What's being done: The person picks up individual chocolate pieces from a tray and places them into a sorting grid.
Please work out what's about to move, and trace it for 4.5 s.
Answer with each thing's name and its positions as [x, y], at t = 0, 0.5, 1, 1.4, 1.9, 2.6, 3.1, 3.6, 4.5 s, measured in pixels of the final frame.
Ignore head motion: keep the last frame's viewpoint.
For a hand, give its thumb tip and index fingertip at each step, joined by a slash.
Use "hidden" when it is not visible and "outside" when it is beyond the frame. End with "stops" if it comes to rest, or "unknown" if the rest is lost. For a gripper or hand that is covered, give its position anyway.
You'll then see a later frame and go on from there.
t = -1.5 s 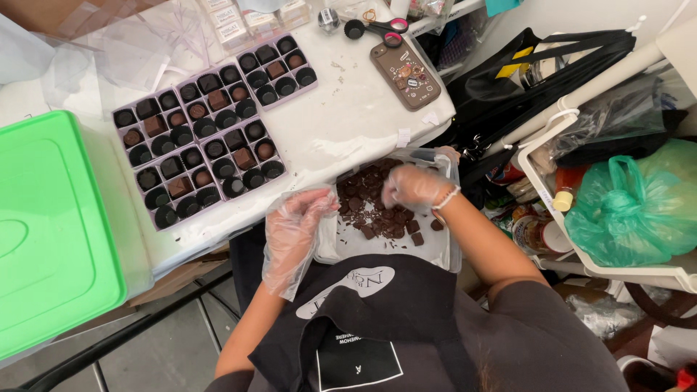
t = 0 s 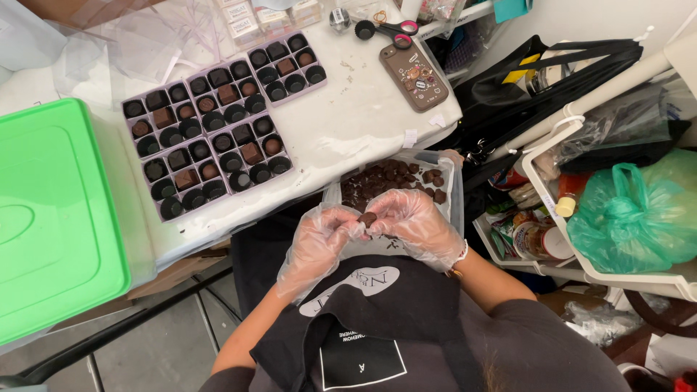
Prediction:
round brown chocolate: [367, 219] [374, 229] [390, 217] [379, 221] [377, 221] [372, 220] [371, 224] [371, 227] [371, 220]
left hand: [363, 222]/[367, 220] [367, 219]/[370, 233] [376, 240]/[382, 223] [383, 236]/[378, 206] [380, 228]/[379, 208] [361, 219]/[364, 226] [374, 220]/[371, 242] [368, 211]/[365, 232] [363, 216]/[367, 240]
right hand: [367, 233]/[365, 214] [369, 246]/[367, 221] [392, 231]/[392, 206] [383, 223]/[384, 211] [372, 205]/[373, 210] [372, 225]/[372, 213] [376, 236]/[371, 221] [375, 236]/[370, 217] [368, 228]/[368, 210]

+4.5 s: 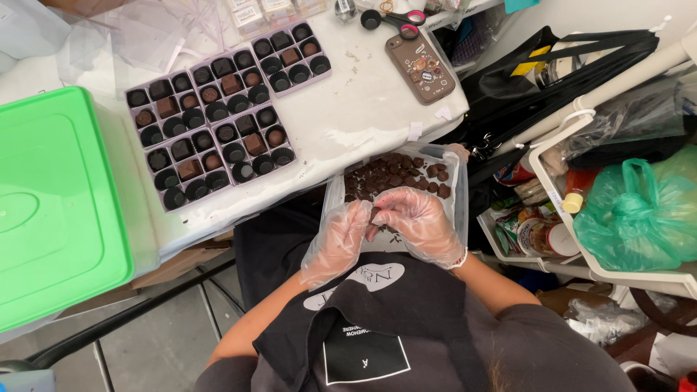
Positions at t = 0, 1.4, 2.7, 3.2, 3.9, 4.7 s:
round brown chocolate: [375, 215] hidden [268, 66] stops
left hand: [366, 211]/[370, 234] [359, 219]/[367, 211] [349, 215]/[356, 213] [329, 189]/[336, 192] [325, 191]/[331, 188] [310, 193]/[316, 190]
right hand: [371, 223]/[372, 205] [260, 58]/[256, 52] [279, 64]/[278, 73] [392, 176]/[389, 172] [380, 170]/[390, 166] [348, 217]/[349, 198]

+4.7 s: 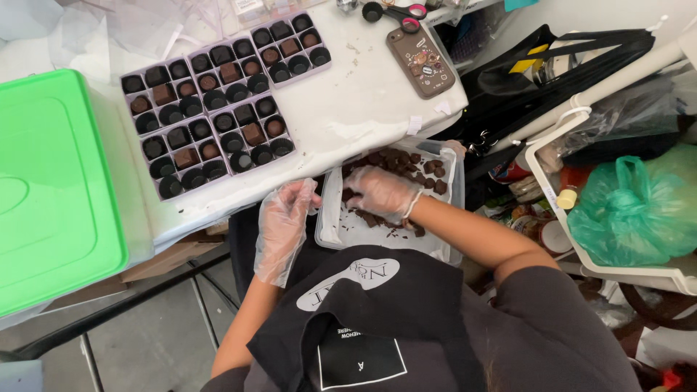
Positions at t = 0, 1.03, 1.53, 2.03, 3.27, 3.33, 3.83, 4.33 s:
round brown chocolate: hidden [365, 209] [380, 210] [375, 210] stops
left hand: [308, 187]/[313, 184] [355, 215]/[358, 226] [367, 212]/[367, 225] [377, 224]/[369, 199] [378, 215]/[369, 204] [379, 215]/[371, 204] [375, 215]/[372, 203] [370, 203]/[375, 206]
right hand: [344, 213]/[345, 194] [363, 225]/[362, 201] [384, 222]/[380, 194] [379, 223]/[381, 202] [381, 195]/[375, 196] [382, 194]/[377, 194] [374, 217]/[369, 190] [370, 226]/[369, 194]

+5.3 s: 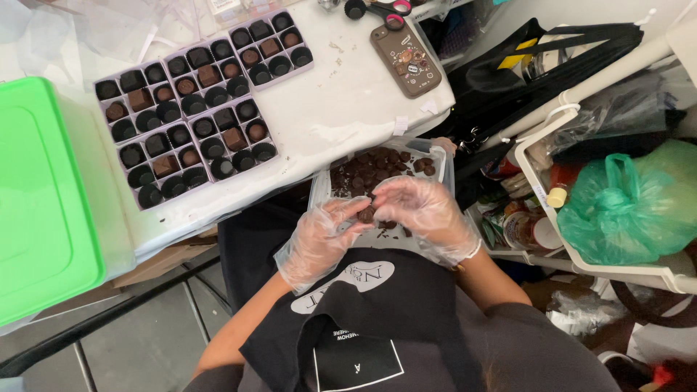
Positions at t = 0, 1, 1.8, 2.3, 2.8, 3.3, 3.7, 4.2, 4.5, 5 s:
round brown chocolate: [366, 213] [307, 163] [134, 172] [139, 173] stops
round brown chocolate: hidden hidden hidden hidden hidden hidden hidden hidden [369, 183] [359, 201]
left hand: [369, 224]/[370, 202] [356, 218]/[355, 208] [347, 222]/[351, 210] [346, 221]/[351, 211] [344, 220]/[349, 209] [318, 191]/[319, 189] [310, 190]/[318, 194] [329, 189]/[338, 192] [353, 217]/[346, 192] [347, 201]/[354, 196]
right hand: [373, 213]/[371, 194] [306, 176]/[296, 155] [142, 175]/[122, 173] [135, 173]/[128, 175] [153, 166]/[154, 171] [390, 187]/[400, 179] [386, 153]/[391, 155] [378, 171]/[380, 161] [371, 191]/[363, 176] [364, 208]/[359, 187]

